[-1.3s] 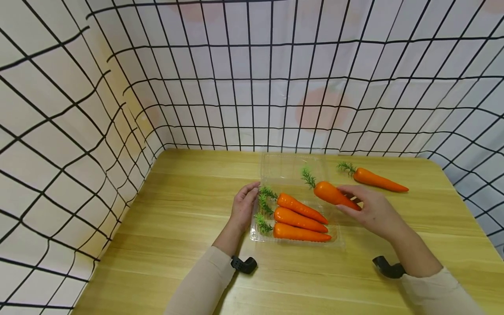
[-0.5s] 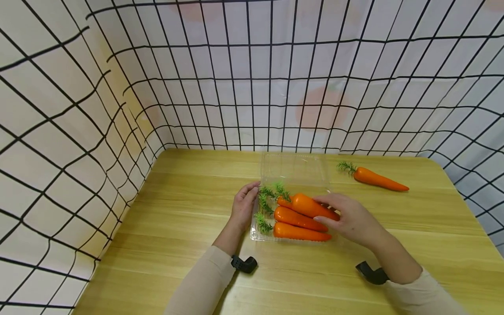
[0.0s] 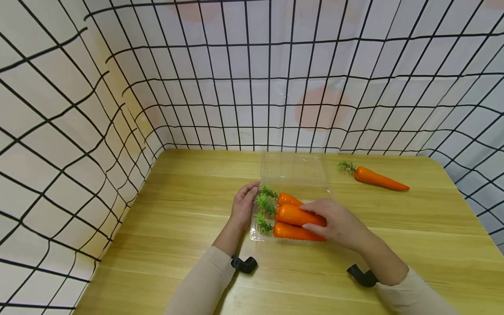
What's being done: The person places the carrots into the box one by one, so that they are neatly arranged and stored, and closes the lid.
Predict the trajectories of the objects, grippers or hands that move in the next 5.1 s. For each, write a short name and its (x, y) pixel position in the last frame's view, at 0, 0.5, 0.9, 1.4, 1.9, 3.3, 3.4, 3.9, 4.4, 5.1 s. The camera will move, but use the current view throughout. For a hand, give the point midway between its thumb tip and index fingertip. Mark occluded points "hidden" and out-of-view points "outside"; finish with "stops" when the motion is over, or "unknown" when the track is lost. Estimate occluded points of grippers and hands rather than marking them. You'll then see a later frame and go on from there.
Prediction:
orange carrot with green top: (376, 179) (376, 179) (376, 179) (376, 179) (376, 179) (376, 179) (376, 179) (368, 176) (365, 177) (359, 172)
right hand: (304, 218) (302, 222) (303, 220) (316, 209) (334, 192) (373, 165) (375, 166) (372, 173) (373, 178) (365, 174)

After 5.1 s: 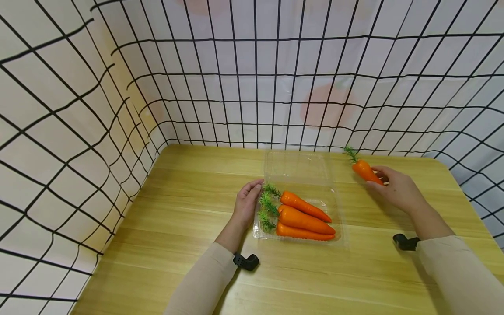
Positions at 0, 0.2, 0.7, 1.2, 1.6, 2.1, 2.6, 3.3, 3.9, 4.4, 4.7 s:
orange carrot with green top: (366, 172) (363, 171) (352, 172) (338, 178) (326, 186) (311, 197) (300, 202) (297, 202) (297, 202) (300, 203) (303, 204)
right hand: (370, 175) (367, 174) (357, 175) (345, 181) (332, 190) (316, 199) (307, 204) (303, 204) (307, 206) (313, 202) (329, 187)

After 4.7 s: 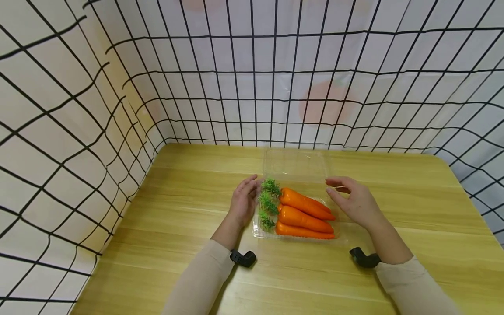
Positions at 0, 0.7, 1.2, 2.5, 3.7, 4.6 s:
orange carrot with green top: (299, 219) (299, 219) (298, 220) (296, 214) (295, 215) (294, 197)
orange carrot with green top: (302, 203) (302, 203) (302, 204) (299, 198) (299, 200) (295, 184)
clear plastic box with hinged lid: (299, 205) (299, 205) (298, 203) (297, 199) (295, 204) (294, 190)
left hand: (260, 178) (261, 174) (265, 176) (262, 173) (258, 179) (255, 189)
right hand: (329, 185) (338, 182) (337, 183) (338, 181) (341, 187) (338, 188)

